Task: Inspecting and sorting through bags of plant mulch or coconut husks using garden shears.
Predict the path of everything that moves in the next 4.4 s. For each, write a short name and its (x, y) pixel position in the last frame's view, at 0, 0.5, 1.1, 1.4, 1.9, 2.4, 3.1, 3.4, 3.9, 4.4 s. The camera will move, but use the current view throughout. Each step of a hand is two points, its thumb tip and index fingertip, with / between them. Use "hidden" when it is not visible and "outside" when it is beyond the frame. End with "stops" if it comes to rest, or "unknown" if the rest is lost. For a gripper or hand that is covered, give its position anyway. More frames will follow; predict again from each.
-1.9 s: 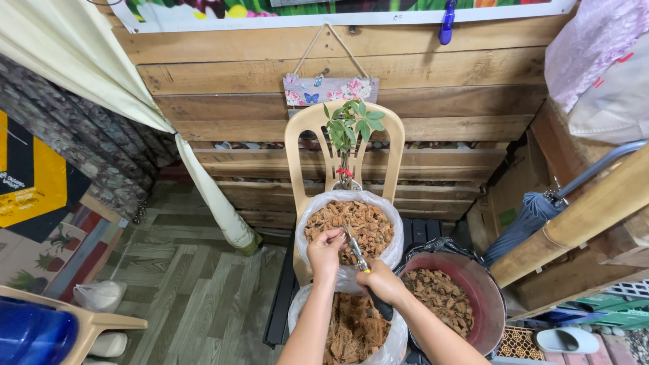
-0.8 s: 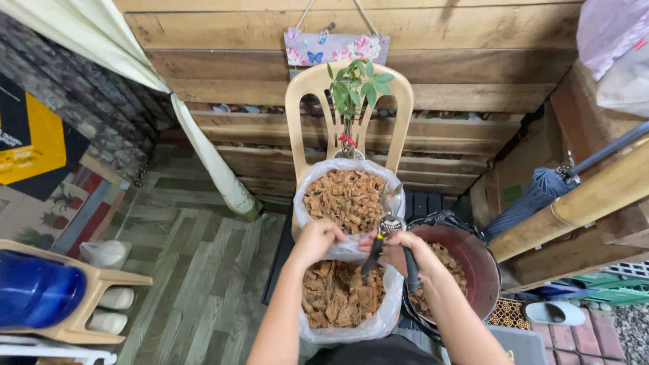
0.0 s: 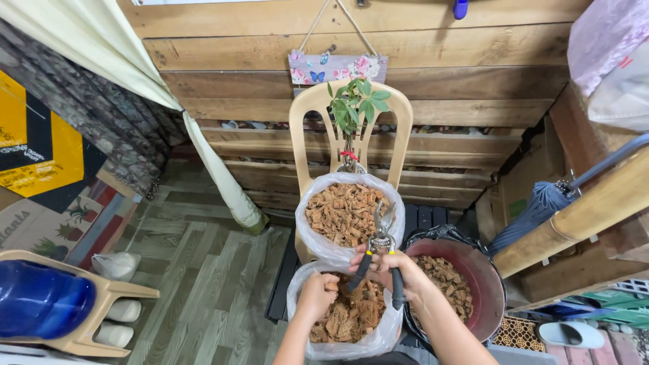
garden shears with black handles: (380, 248) (367, 262) (365, 256) (364, 257) (365, 256) (365, 255) (364, 259) (363, 255) (365, 258) (367, 248)
brown coconut husk piece: (332, 286) (343, 224) (343, 225) (343, 226) (344, 225) (342, 226) (343, 226) (342, 227) (337, 223) hidden
left hand: (329, 288)/(333, 280) (342, 222)/(343, 216) (344, 223)/(346, 219) (343, 224)/(345, 221) (341, 221)/(343, 218) (342, 222)/(344, 219) (343, 222)/(343, 220) (345, 224)/(345, 222) (341, 223)/(340, 215) (349, 215)/(358, 219)
right hand: (383, 263)/(359, 249) (363, 283)/(354, 262) (360, 273)/(360, 266) (357, 272)/(359, 271) (357, 272)/(355, 260) (362, 272)/(363, 269) (356, 275)/(355, 265) (358, 270)/(360, 270) (360, 268)/(352, 269) (393, 251)/(350, 254)

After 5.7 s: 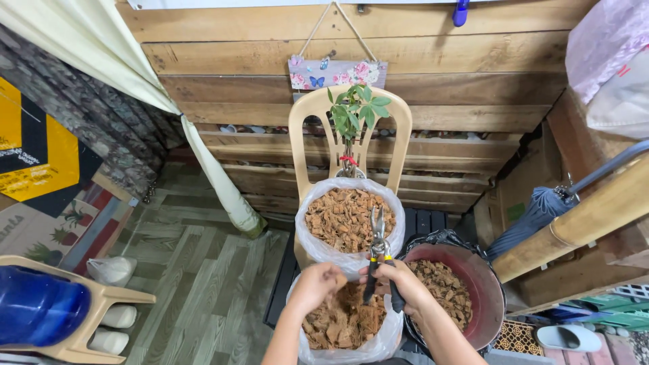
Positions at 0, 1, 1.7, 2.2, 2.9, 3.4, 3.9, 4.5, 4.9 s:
garden shears with black handles: (380, 254) (369, 262) (364, 261) (364, 259) (363, 259) (371, 259) (381, 254) (375, 256) (376, 263)
brown coconut husk piece: (338, 279) (348, 226) (339, 222) (341, 227) (339, 226) (343, 220) hidden hidden hidden
left hand: (337, 280)/(340, 276) (345, 225)/(346, 219) (335, 221)/(335, 217) (340, 224)/(342, 220) (341, 223)/(340, 221) (339, 220)/(341, 213) (329, 271)/(338, 275) (325, 286)/(327, 286) (332, 250)/(332, 237)
right hand: (378, 271)/(365, 257) (367, 279)/(361, 268) (360, 280)/(357, 266) (362, 275)/(361, 273) (362, 276)/(360, 267) (369, 274)/(364, 268) (376, 269)/(370, 260) (370, 271)/(366, 263) (374, 279)/(368, 270)

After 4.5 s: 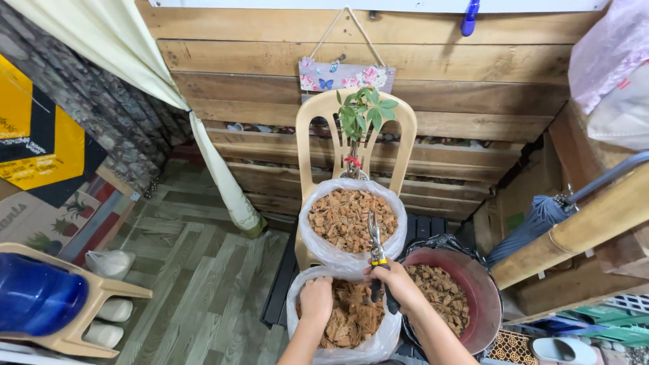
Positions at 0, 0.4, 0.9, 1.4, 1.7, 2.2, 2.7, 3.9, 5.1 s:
brown coconut husk piece: hidden (341, 245) (351, 220) (348, 222) (346, 222) (347, 224) (345, 220) hidden hidden
left hand: (326, 286)/(328, 285) (336, 249)/(337, 236) (346, 224)/(344, 214) (349, 225)/(348, 215) (346, 223)/(344, 214) (347, 223)/(348, 215) (341, 219)/(341, 214) (338, 231)/(348, 228) (339, 285)/(338, 281)
right hand: (373, 272)/(368, 264) (377, 280)/(371, 271) (373, 286)/(366, 276) (370, 272)/(365, 267) (369, 267)/(367, 266) (373, 273)/(369, 266) (367, 272)/(366, 264) (386, 272)/(377, 283) (384, 277)/(376, 273)

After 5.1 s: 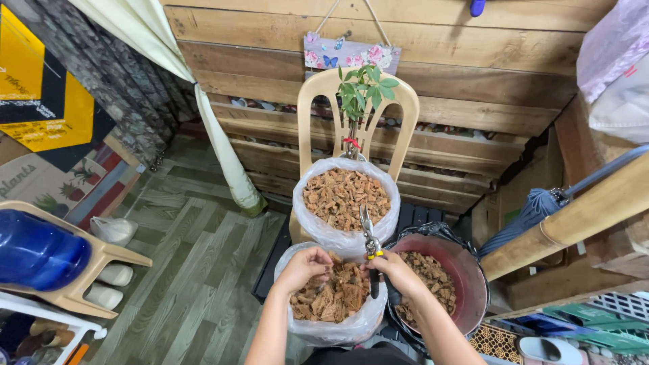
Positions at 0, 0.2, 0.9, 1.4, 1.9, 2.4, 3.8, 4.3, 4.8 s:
garden shears with black handles: (373, 250) (370, 252) (374, 243) (374, 240) (368, 245) (366, 243) (362, 238) (365, 239) (359, 241)
brown coconut husk piece: (330, 266) (338, 246) (338, 205) (327, 197) (345, 197) (347, 207) (345, 204) (346, 209) (345, 210)
left hand: (327, 269)/(327, 264) (334, 253)/(334, 241) (334, 206)/(341, 199) (327, 203)/(329, 196) (343, 195)/(346, 196) (346, 201)/(348, 201) (340, 210)/(347, 202) stops
right hand: (371, 262)/(364, 258) (369, 265)/(361, 261) (370, 259)/(378, 240) (365, 252)/(366, 248) (361, 259)/(368, 245) (358, 252)/(360, 245) (357, 251)/(354, 246) (358, 252)/(358, 254) (353, 253)/(352, 247)

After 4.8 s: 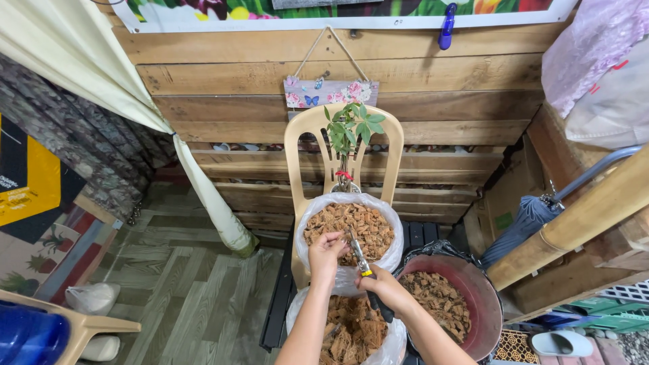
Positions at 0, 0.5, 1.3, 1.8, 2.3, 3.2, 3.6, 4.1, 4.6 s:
brown coconut husk piece: hidden hidden hidden hidden hidden hidden hidden (331, 315) (333, 261)
left hand: (342, 240)/(342, 233) (343, 240)/(344, 236) (341, 238)/(343, 234) (342, 239)/(343, 236) (340, 235)/(340, 232) (348, 250)/(350, 239) (320, 255)/(330, 259) (325, 324)/(332, 310) (331, 266)/(335, 258)
right hand: (361, 283)/(358, 276) (358, 283)/(358, 283) (357, 283)/(356, 280) (359, 286)/(360, 286) (356, 283)/(354, 274) (373, 277)/(367, 274) (374, 282)/(367, 278) stops

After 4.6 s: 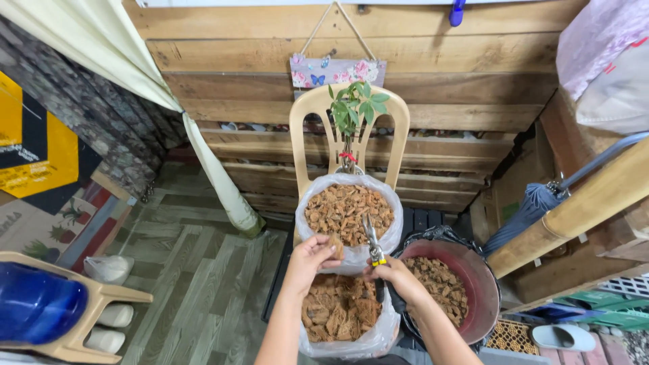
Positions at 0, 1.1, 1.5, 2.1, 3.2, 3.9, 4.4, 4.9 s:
brown coconut husk piece: (336, 246) (344, 222) (346, 224) (343, 221) (350, 229) (346, 220) (346, 225) (352, 232)
left hand: (334, 250)/(338, 244) (344, 225)/(343, 217) (346, 228)/(345, 219) (340, 223)/(339, 216) (350, 227)/(351, 224) (344, 221)/(344, 215) (347, 226)/(347, 219) (355, 231)/(356, 228)

